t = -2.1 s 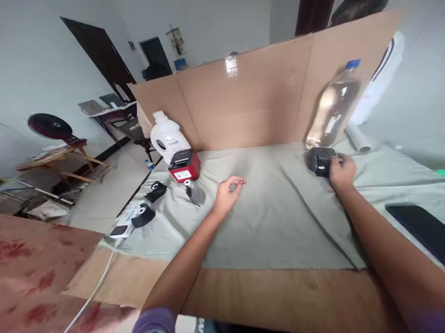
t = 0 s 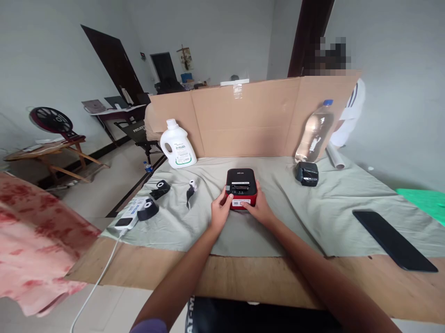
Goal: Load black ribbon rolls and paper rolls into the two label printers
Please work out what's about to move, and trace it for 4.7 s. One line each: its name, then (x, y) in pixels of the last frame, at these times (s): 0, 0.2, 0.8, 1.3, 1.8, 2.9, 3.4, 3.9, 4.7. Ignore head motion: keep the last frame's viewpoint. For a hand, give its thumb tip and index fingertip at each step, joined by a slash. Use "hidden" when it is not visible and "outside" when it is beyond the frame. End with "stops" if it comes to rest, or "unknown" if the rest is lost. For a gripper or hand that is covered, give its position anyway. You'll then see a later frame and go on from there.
black ribbon roll with white core: (191, 190) (191, 190) (191, 190) (191, 190) (191, 190) (191, 190) (191, 190) (192, 190) (237, 152)
slim black ribbon roll: hidden hidden hidden hidden (239, 179) (230, 179) (172, 193) (181, 197) (186, 192)
left hand: (232, 195)/(229, 185) (232, 195)/(227, 184) (230, 196)/(229, 189) (229, 191)/(229, 193) (228, 193)/(230, 189) (228, 193)/(229, 188) (230, 193)/(229, 187) (229, 196)/(230, 187) (191, 192)/(189, 187)
right hand: (242, 202)/(256, 179) (242, 203)/(256, 179) (244, 204)/(253, 183) (243, 204)/(255, 180) (251, 176)/(247, 174) (222, 171)/(220, 168) (170, 192)/(172, 189) (192, 188)/(194, 185) (241, 149)/(248, 151)

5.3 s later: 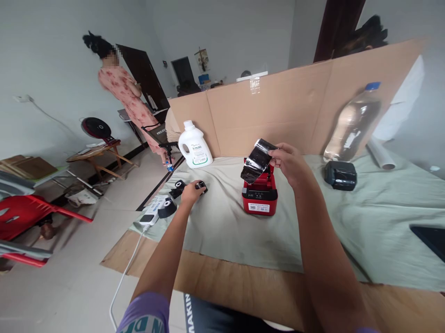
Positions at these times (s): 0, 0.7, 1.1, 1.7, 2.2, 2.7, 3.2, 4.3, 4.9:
black ribbon roll with white core: (260, 155) (260, 170) (259, 182) (257, 185) (257, 188) (260, 189) hidden hidden hidden
left hand: (203, 187)/(200, 183) (242, 177)/(237, 168) (262, 196)/(244, 182) (260, 197)/(246, 185) (261, 198)/(247, 185) (263, 201)/(259, 191) (259, 199)/(258, 192) (244, 192)/(246, 185) (243, 193)/(246, 185)
right hand: (267, 152)/(276, 154) (267, 168)/(266, 169) (265, 183)/(262, 179) (263, 183)/(261, 178) (263, 186)/(261, 185) (273, 159)/(271, 157) (273, 183)/(275, 170) (274, 186)/(270, 176) (275, 186)/(271, 178)

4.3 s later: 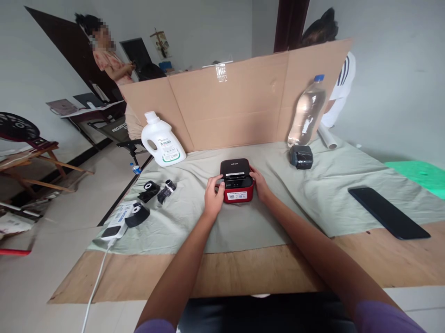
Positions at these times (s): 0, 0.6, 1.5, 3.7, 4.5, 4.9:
red and black label printer: (237, 180) (237, 180) (236, 180) (176, 163) stops
left hand: (222, 181)/(223, 175) (221, 183)/(223, 175) (170, 183)/(167, 181) (165, 166)/(165, 160) (240, 214)/(244, 200) (245, 220)/(250, 205)
right hand: (249, 172)/(245, 163) (250, 172)/(246, 165) (250, 171)/(246, 165) (176, 171)/(178, 157) unknown

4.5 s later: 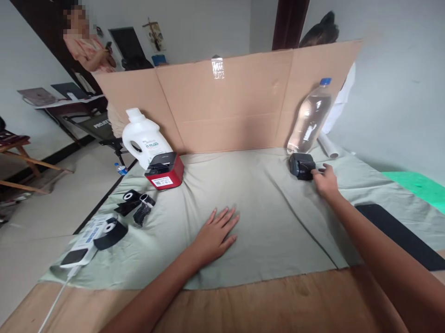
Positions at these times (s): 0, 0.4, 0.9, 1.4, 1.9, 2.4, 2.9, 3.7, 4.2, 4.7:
dark blue-black label printer: (302, 166) (297, 167) (237, 196) (239, 199) (239, 199) (239, 199) (238, 199) (238, 198) (237, 198) (237, 193)
black ribbon roll with long tail: hidden hidden hidden hidden hidden hidden hidden (238, 197) (237, 196) (198, 188)
left hand: (235, 236)/(239, 216) (241, 245)/(246, 224) (208, 211)/(209, 199) (220, 190)/(220, 183) (225, 195)/(228, 186) (229, 193)/(228, 186) (227, 190)/(230, 187) (231, 179)/(232, 174) (236, 195)/(239, 191) (191, 181)/(197, 182)

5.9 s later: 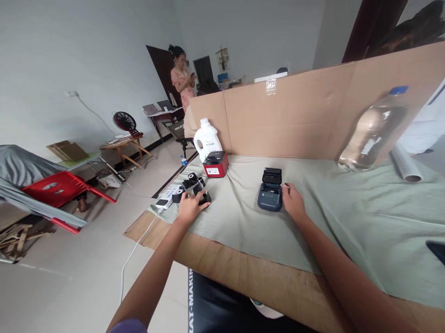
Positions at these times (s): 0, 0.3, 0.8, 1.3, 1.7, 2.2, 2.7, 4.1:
slim black ribbon roll: (198, 186) (198, 186) (198, 182) (243, 176) (265, 186) (270, 187) (269, 189) hidden
left hand: (209, 203)/(204, 191) (205, 199)/(202, 192) (202, 183)/(201, 177) (244, 180)/(241, 170) (261, 199)/(264, 188) (265, 201)/(269, 195) stops
right hand: (284, 186)/(284, 183) (284, 186)/(283, 184) (284, 186)/(283, 184) (269, 181)/(267, 180) (267, 187)/(263, 181) (276, 184)/(270, 180) (274, 182)/(275, 177) (273, 190)/(276, 184)

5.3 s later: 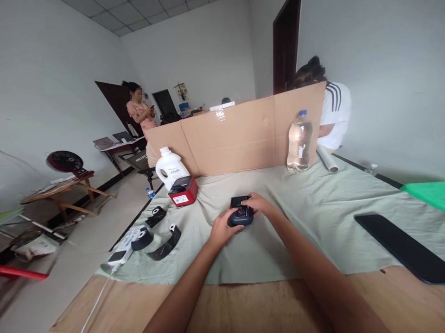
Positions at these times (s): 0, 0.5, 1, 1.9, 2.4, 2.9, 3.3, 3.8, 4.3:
red and black label printer: (184, 191) (184, 191) (184, 191) (184, 189) (198, 181) (233, 195) (233, 200) stops
dark blue-black label printer: (241, 212) (286, 178) (296, 180) stops
left hand: (242, 226)/(238, 208) (289, 192)/(286, 178) (300, 193)/(293, 176) (176, 193)/(171, 191) (192, 185)/(187, 184) (223, 201)/(219, 197) (224, 207)/(219, 201) stops
right hand: (241, 203)/(244, 200) (291, 172)/(287, 174) (302, 176)/(301, 172) unknown

